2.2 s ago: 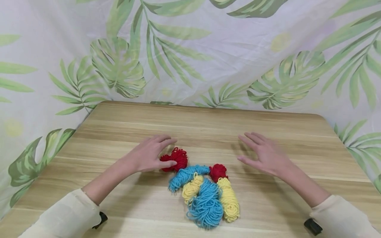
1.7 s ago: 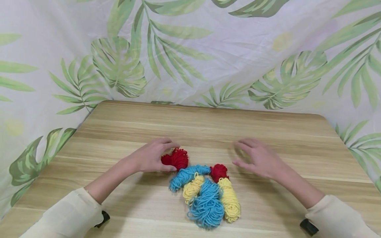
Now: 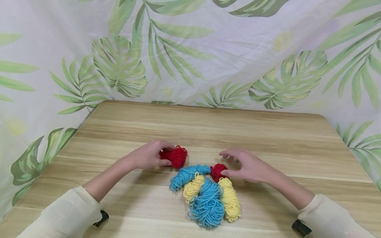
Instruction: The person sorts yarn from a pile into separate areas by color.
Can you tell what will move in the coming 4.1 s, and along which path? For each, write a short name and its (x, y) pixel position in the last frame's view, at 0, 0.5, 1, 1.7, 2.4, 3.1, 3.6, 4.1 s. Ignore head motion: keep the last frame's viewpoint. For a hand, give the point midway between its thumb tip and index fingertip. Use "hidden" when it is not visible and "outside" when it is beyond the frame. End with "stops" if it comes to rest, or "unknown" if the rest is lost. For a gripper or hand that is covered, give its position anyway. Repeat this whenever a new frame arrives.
larger red yarn bundle: (175, 157) (171, 153) (165, 146) (157, 139) (144, 136) (136, 137) (133, 137) (132, 137)
small red yarn ball: (218, 172) (218, 172) (218, 172) (218, 172) (219, 172) (219, 171) (220, 170) (221, 164)
left hand: (168, 157) (164, 153) (157, 146) (150, 140) (138, 137) (129, 136) (127, 137) (125, 137)
right hand: (213, 163) (212, 165) (211, 167) (211, 170) (213, 172) (214, 171) (214, 170) (215, 164)

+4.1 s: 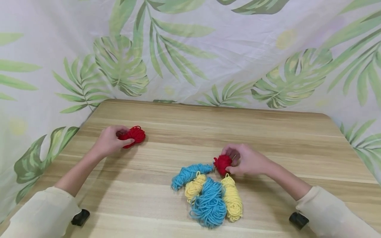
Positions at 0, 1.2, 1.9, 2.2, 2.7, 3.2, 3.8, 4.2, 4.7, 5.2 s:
small red yarn ball: (223, 164) (215, 154) (208, 149) (204, 148) (199, 145) (195, 144) (189, 141) (185, 139) (180, 138) (172, 139)
right hand: (217, 163) (209, 152) (201, 146) (198, 145) (193, 143) (189, 143) (183, 140) (179, 138) (174, 136) (166, 137)

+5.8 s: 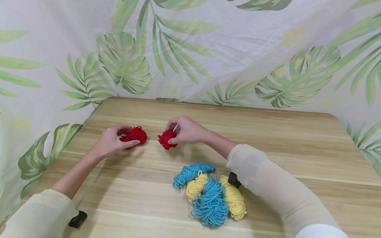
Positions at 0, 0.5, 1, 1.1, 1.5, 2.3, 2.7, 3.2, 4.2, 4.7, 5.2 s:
small red yarn ball: (167, 139) (164, 138) (159, 137) (158, 138) (155, 141) (153, 145) stops
left hand: (129, 134) (128, 135) (128, 135) (128, 135) (128, 136) (127, 137) (127, 137) (129, 136) (130, 133) (139, 131) (148, 132)
right hand: (162, 137) (158, 136) (153, 135) (152, 136) (148, 139) (146, 143) (145, 142) (144, 142) (155, 136) (164, 133) (175, 138)

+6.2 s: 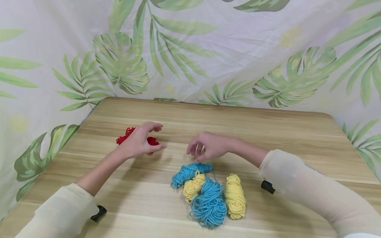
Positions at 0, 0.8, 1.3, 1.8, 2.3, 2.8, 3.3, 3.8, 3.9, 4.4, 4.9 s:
slim blue yarn skein: (190, 172) (190, 172) (191, 172) (192, 168) (198, 159) (204, 145) (213, 134) (219, 127) (221, 127) (228, 125) (232, 122)
left hand: (157, 136) (166, 137) (172, 136) (174, 136) (176, 136) (180, 136) (184, 139) (192, 148) (195, 150) (206, 164) (210, 177)
right hand: (185, 158) (192, 167) (195, 167) (197, 162) (203, 153) (209, 142) (217, 134) (223, 129) (224, 129) (230, 127) (234, 125)

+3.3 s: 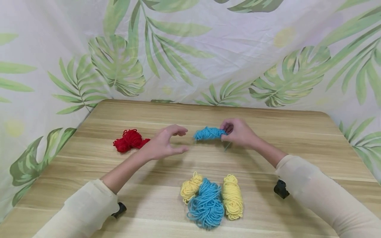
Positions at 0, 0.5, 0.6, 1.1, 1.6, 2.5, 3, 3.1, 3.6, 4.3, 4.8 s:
slim blue yarn skein: (210, 134) (216, 128) (218, 127) (225, 125) (229, 123) (236, 120) (236, 120) (236, 120) (236, 120) (235, 121) (232, 122)
large blue yarn bundle: (206, 205) (206, 205) (206, 205) (206, 205) (206, 205) (206, 207) (206, 208) (206, 208) (206, 206) (207, 193) (208, 177)
left hand: (181, 140) (189, 149) (191, 151) (203, 164) (207, 178) (205, 193) (204, 194) (204, 195) (205, 192) (205, 178) (202, 162)
right hand: (214, 134) (220, 130) (221, 129) (227, 128) (231, 125) (235, 124) (235, 124) (236, 124) (235, 125) (234, 125) (231, 125)

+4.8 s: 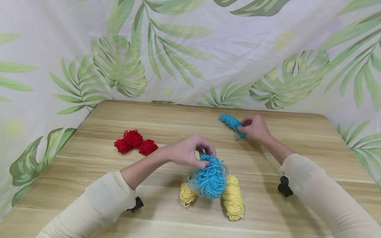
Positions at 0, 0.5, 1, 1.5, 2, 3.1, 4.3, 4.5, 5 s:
large blue yarn bundle: (210, 177) (208, 160) (207, 149) (207, 142) (207, 138) (215, 130) stops
left hand: (204, 163) (200, 147) (196, 138) (195, 132) (195, 128) (200, 122) stops
right hand: (232, 126) (231, 126) (231, 127) (230, 128) (230, 128) (233, 131) (226, 147) (225, 150) (223, 160)

